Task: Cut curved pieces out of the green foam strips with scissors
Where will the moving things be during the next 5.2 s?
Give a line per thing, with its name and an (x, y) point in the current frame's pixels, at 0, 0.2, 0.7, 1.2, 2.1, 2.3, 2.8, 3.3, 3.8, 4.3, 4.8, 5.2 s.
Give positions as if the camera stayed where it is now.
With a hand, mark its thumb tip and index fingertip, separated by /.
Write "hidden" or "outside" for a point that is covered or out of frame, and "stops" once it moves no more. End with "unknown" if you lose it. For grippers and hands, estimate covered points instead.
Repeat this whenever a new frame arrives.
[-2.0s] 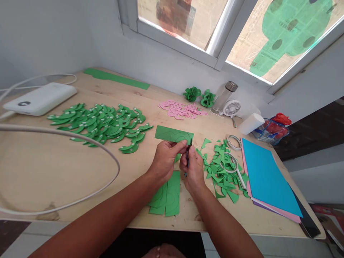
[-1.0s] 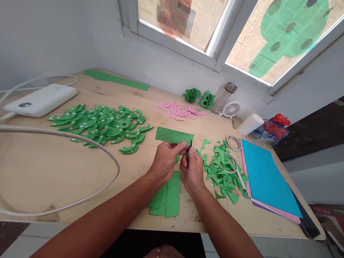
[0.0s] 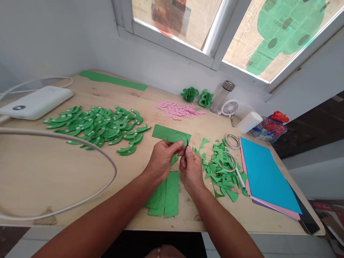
left hand: (186, 142)/(183, 151) (186, 142)/(182, 151) (185, 141)/(180, 151) (185, 143)/(183, 155) (184, 142)/(179, 147) (186, 143)/(180, 150) (184, 143)/(179, 147) (186, 144)/(181, 150) (187, 145)/(183, 149) (186, 144)/(183, 148) (185, 142)/(183, 143) (185, 143)/(183, 145)

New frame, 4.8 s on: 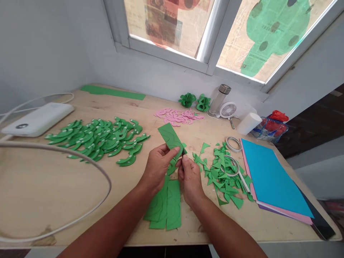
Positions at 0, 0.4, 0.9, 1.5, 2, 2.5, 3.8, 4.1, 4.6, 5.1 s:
green foam strip with traced curves: (171, 139) (172, 140) (172, 140) (173, 140) (175, 139) (176, 140) (176, 141) stops

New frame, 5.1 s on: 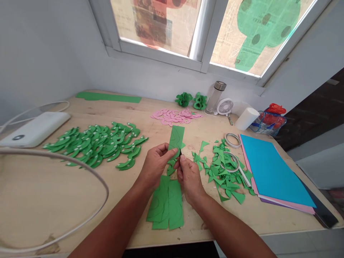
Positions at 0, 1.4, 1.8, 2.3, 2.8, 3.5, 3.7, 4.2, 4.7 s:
green foam strip with traced curves: (176, 141) (178, 142) (178, 143) (178, 144) (178, 145) (178, 145) (178, 144) (178, 144) (179, 148)
small scissors: (180, 157) (179, 157) (179, 158) (178, 158) (178, 159) (178, 158) (179, 158) (181, 157) (186, 161)
right hand: (183, 154)/(175, 169) (181, 154)/(175, 169) (181, 154)/(175, 169) (180, 154)/(175, 169) (180, 154)/(175, 170) (180, 154)/(176, 170) (180, 155)/(176, 170) (183, 153)/(176, 166) (187, 151)/(187, 168)

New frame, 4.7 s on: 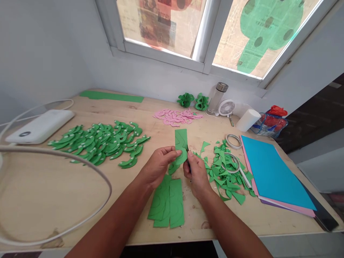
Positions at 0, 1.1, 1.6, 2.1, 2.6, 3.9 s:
small scissors: (188, 161) (189, 167) (189, 166) (189, 167) (188, 168) (187, 170)

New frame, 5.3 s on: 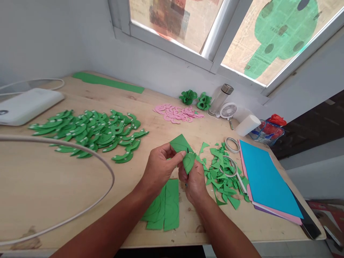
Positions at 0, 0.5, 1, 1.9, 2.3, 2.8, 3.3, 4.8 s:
green foam strip with traced curves: (184, 150) (184, 150) (183, 154) (183, 155) (180, 155) (180, 156) (179, 158) (178, 159)
small scissors: (187, 171) (187, 155) (186, 154) (186, 154) (184, 154) (184, 155) stops
left hand: (187, 152)/(185, 156) (188, 152)/(184, 155) (185, 149)/(184, 153) (185, 151)/(178, 156) (183, 149)/(177, 154) (183, 150)/(176, 155) (184, 152)/(177, 157) (184, 152)/(178, 158)

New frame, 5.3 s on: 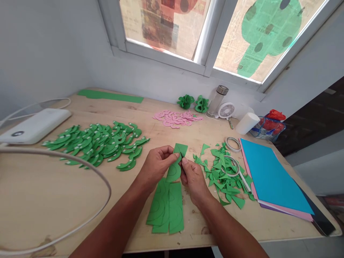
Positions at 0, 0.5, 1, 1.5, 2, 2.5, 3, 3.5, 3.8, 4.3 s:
green foam strip with traced curves: (176, 163) (177, 163) (177, 164) (177, 166) (176, 167) (175, 168) (172, 170) (173, 171) (172, 172) (176, 166)

